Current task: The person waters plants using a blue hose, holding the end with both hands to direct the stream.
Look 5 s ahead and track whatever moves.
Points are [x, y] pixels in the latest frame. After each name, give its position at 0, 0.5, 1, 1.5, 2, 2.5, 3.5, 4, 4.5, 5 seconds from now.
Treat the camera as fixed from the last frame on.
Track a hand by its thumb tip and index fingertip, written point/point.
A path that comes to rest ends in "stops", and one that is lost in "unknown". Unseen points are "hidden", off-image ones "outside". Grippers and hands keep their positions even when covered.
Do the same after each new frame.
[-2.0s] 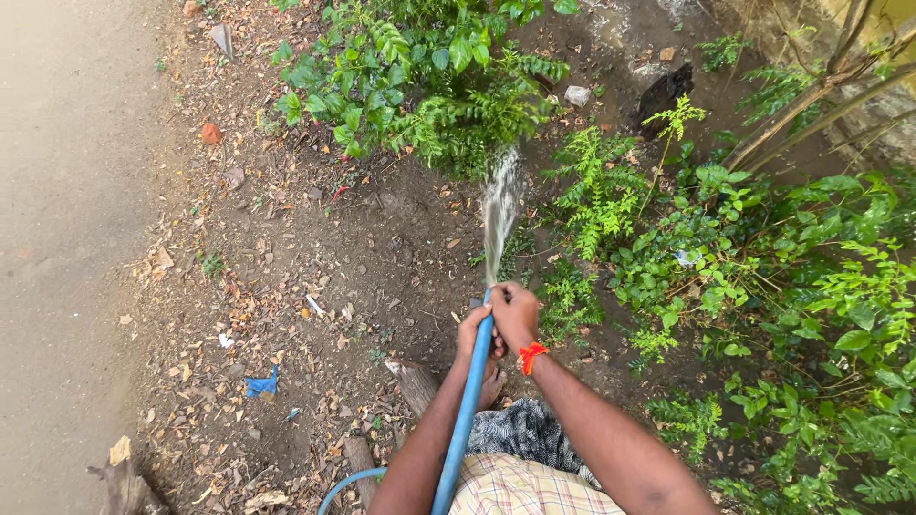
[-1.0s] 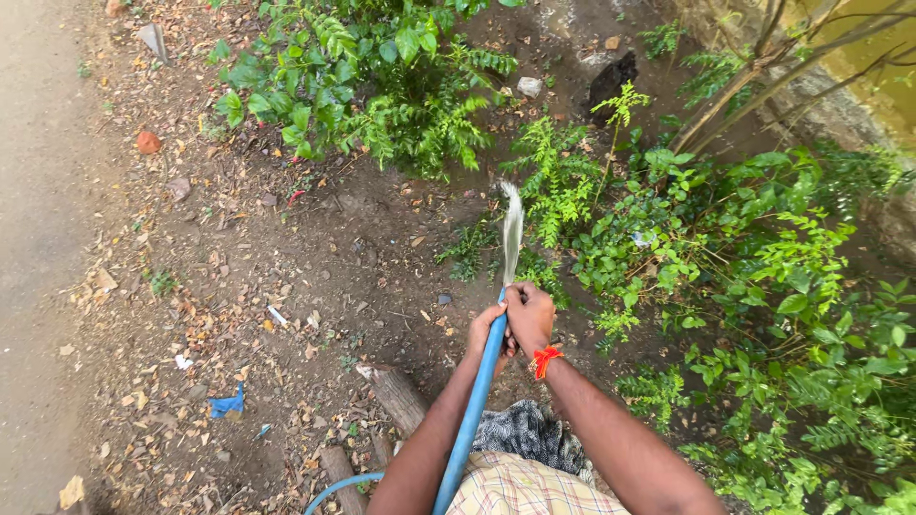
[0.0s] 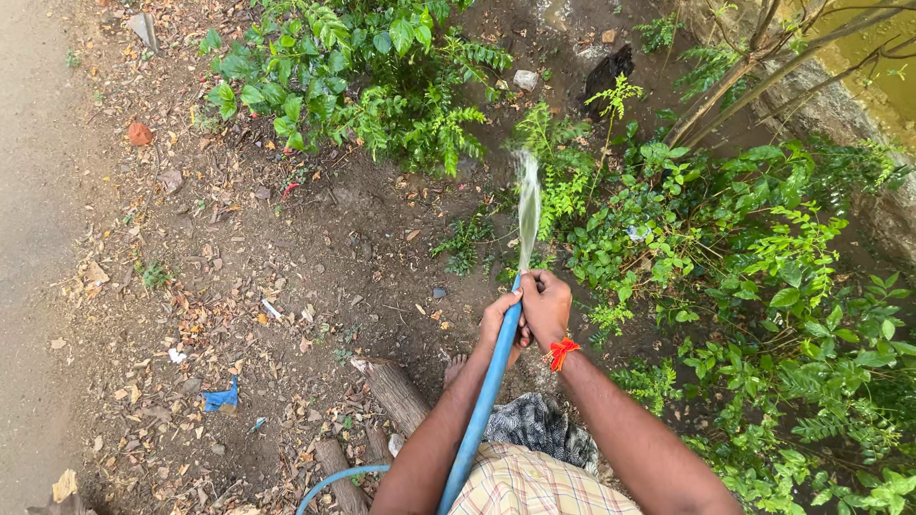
blue garden hose: [485, 398] [495, 394] [485, 379] [477, 373] [503, 408] [513, 405] [526, 419] [539, 420] [567, 456] [552, 453]
left hand: [515, 290]/[519, 311] [529, 272]/[532, 294] [507, 250]/[512, 270] [516, 255]/[517, 285] [613, 338]/[600, 360] [607, 335]/[594, 358] [636, 363]/[619, 384] [655, 362]/[640, 384] [695, 423]/[670, 444] [668, 445]/[645, 459]
right hand: [526, 274]/[522, 279] [540, 257]/[535, 260] [518, 229]/[516, 227] [535, 237]/[533, 240] [644, 336]/[638, 338] [634, 334]/[629, 337] [669, 364]/[664, 366] [701, 368]/[694, 370] [755, 445]/[743, 446] [721, 474]/[705, 470]

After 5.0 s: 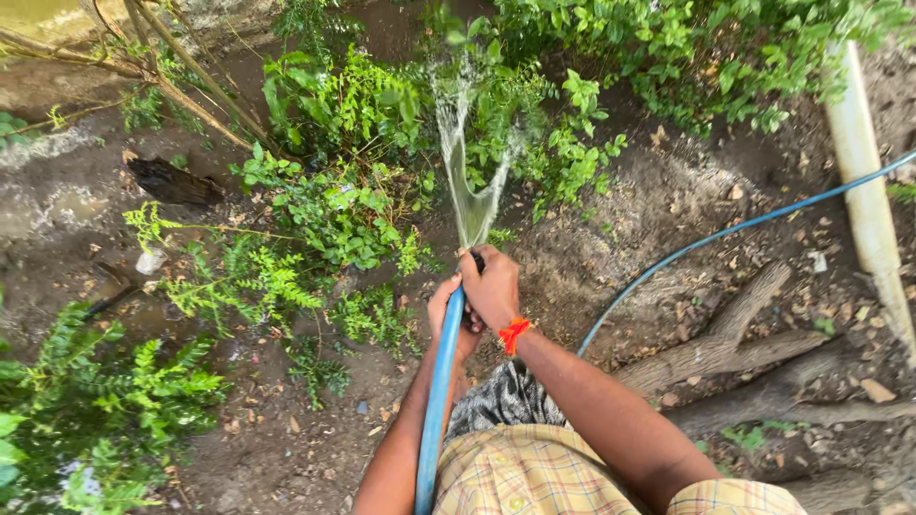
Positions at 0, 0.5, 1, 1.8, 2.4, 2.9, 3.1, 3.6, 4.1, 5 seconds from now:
blue garden hose: [438, 392] [430, 383] [479, 377] [453, 348] [487, 339] [480, 332] [475, 334] [481, 334] [470, 332] [517, 324]
left hand: [453, 276]/[462, 299] [446, 283]/[453, 307] [511, 278]/[513, 306] [470, 245]/[482, 262] [518, 240]/[523, 270] [502, 243]/[512, 262] [497, 241]/[505, 264] [504, 241]/[510, 272] [491, 239]/[501, 262] [556, 239]/[556, 270]
right hand: [464, 253]/[467, 259] [460, 262]/[464, 264] [527, 259]/[527, 266] [486, 219]/[487, 224] [539, 216]/[538, 221] [524, 219]/[525, 222] [519, 217]/[517, 222] [529, 217]/[527, 223] [514, 213]/[513, 219] [591, 217]/[588, 221]

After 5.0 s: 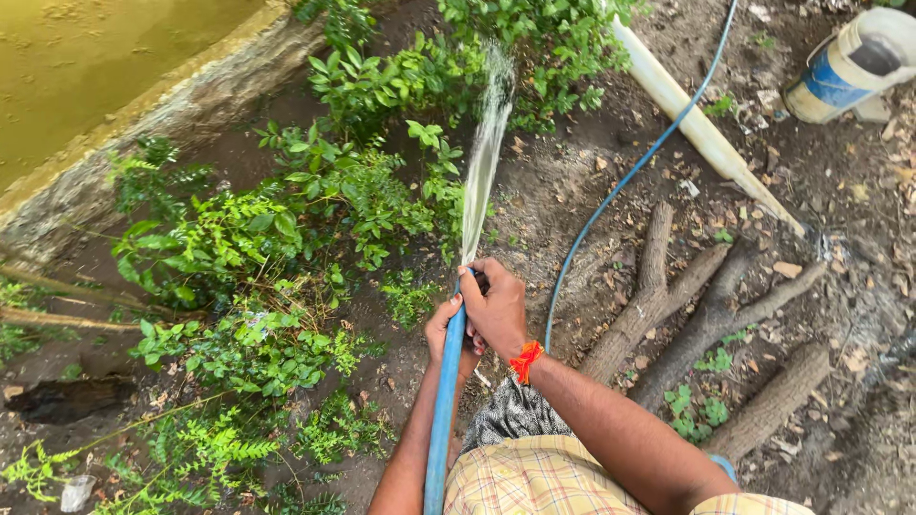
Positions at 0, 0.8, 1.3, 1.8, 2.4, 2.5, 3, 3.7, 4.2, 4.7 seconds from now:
blue garden hose: [447, 392] [531, 284] [532, 237] [518, 191] [583, 165] [600, 162] [643, 184] [678, 210] [672, 206] [648, 200]
left hand: [452, 295]/[464, 323] [513, 225]/[525, 243] [511, 190]/[523, 208] [506, 138]/[517, 154] [565, 109]/[577, 125] [587, 103]/[596, 118] [643, 128]/[647, 142] [680, 138]/[686, 155] [671, 132]/[677, 147] [629, 128]/[637, 148]
right hand: [463, 270]/[465, 273] [551, 175]/[547, 182] [551, 134]/[548, 141] [533, 84]/[532, 94] [595, 59]/[591, 67] [611, 58]/[607, 68] [654, 106]/[648, 116] [695, 108]/[687, 116] [685, 99]/[677, 106] [648, 95]/[641, 104]

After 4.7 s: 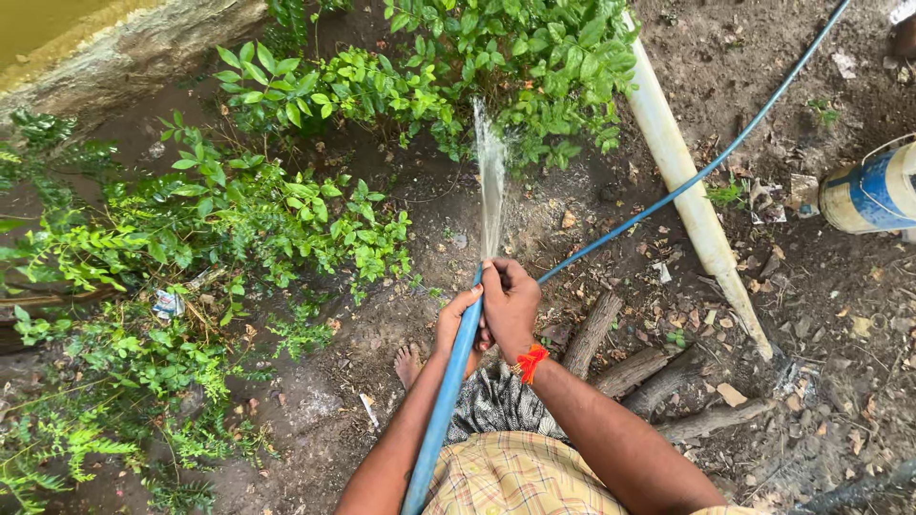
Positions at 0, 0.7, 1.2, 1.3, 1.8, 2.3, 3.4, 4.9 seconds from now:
blue garden hose: [448, 392] [467, 314] [448, 286] [440, 288] [374, 328] [333, 375] [359, 351] [343, 345]
left hand: [473, 286]/[477, 311] [464, 155]/[475, 172] [404, 154]/[412, 176] [394, 166]/[402, 184] [315, 215]/[329, 229] [258, 276]/[277, 287] [286, 247]/[307, 260] [294, 220]/[317, 238]
right hand: [488, 265]/[484, 268] [473, 122]/[467, 131] [398, 133]/[398, 140] [389, 144]/[388, 152] [309, 192]/[316, 198] [246, 256]/[257, 260] [275, 227]/[284, 234] [274, 186]/[277, 188]

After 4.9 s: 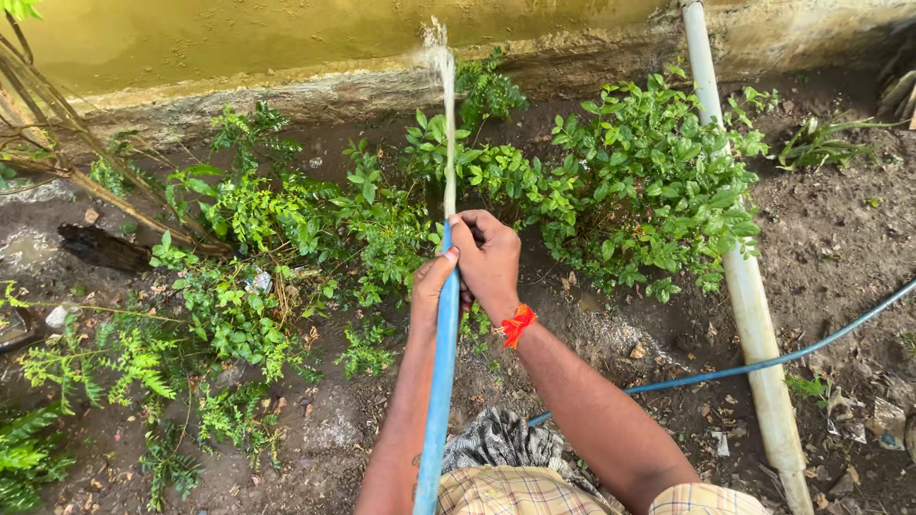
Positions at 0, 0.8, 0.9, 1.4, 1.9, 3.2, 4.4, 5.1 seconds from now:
blue garden hose: [444, 366] [483, 361] [485, 361] [486, 363] [468, 367] [400, 387] [341, 399] [364, 393]
left hand: [449, 250]/[457, 271] [502, 243]/[508, 262] [506, 244]/[512, 259] [507, 245]/[512, 265] [483, 247]/[490, 265] [391, 267]/[404, 287] [306, 278]/[324, 294] [342, 270]/[357, 283]
right hand: [456, 219]/[453, 221] [517, 213]/[511, 216] [520, 214]/[514, 218] [525, 214]/[519, 216] [498, 214]/[493, 218] [399, 233]/[398, 237] [299, 242]/[302, 244] [338, 233]/[339, 235]

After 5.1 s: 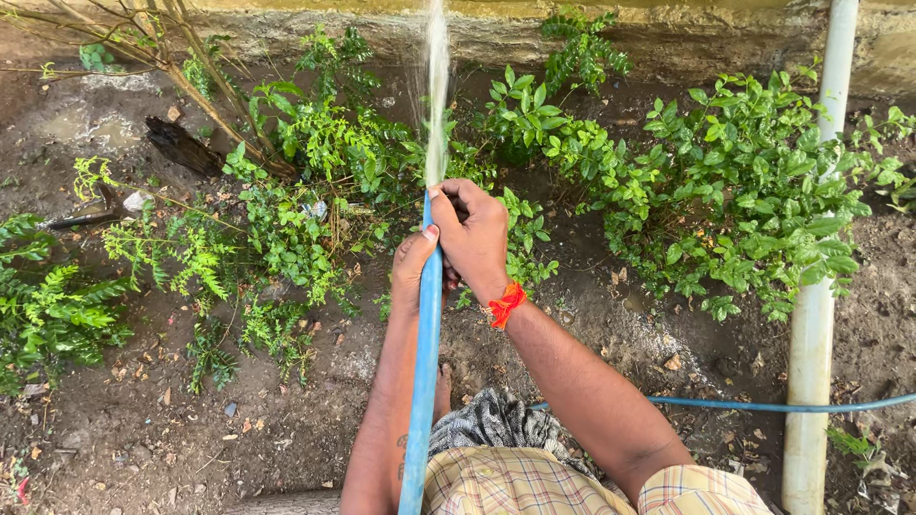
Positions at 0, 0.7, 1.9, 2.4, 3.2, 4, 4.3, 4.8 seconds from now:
blue garden hose: [426, 355] [432, 356] [454, 382] [423, 386] [400, 405] [404, 399] [406, 412] [386, 433]
left hand: [428, 229]/[439, 245] [436, 231]/[447, 247] [459, 259]/[470, 276] [406, 264]/[422, 274] [364, 289]/[380, 294] [368, 279]/[384, 285] [362, 307]/[379, 310] [334, 348]/[352, 352]
right hand: [435, 191]/[434, 193] [444, 192]/[443, 193] [463, 240]/[461, 246] [408, 242]/[412, 244] [365, 268]/[367, 267] [368, 254]/[368, 254] [364, 285]/[363, 284] [335, 329]/[333, 330]

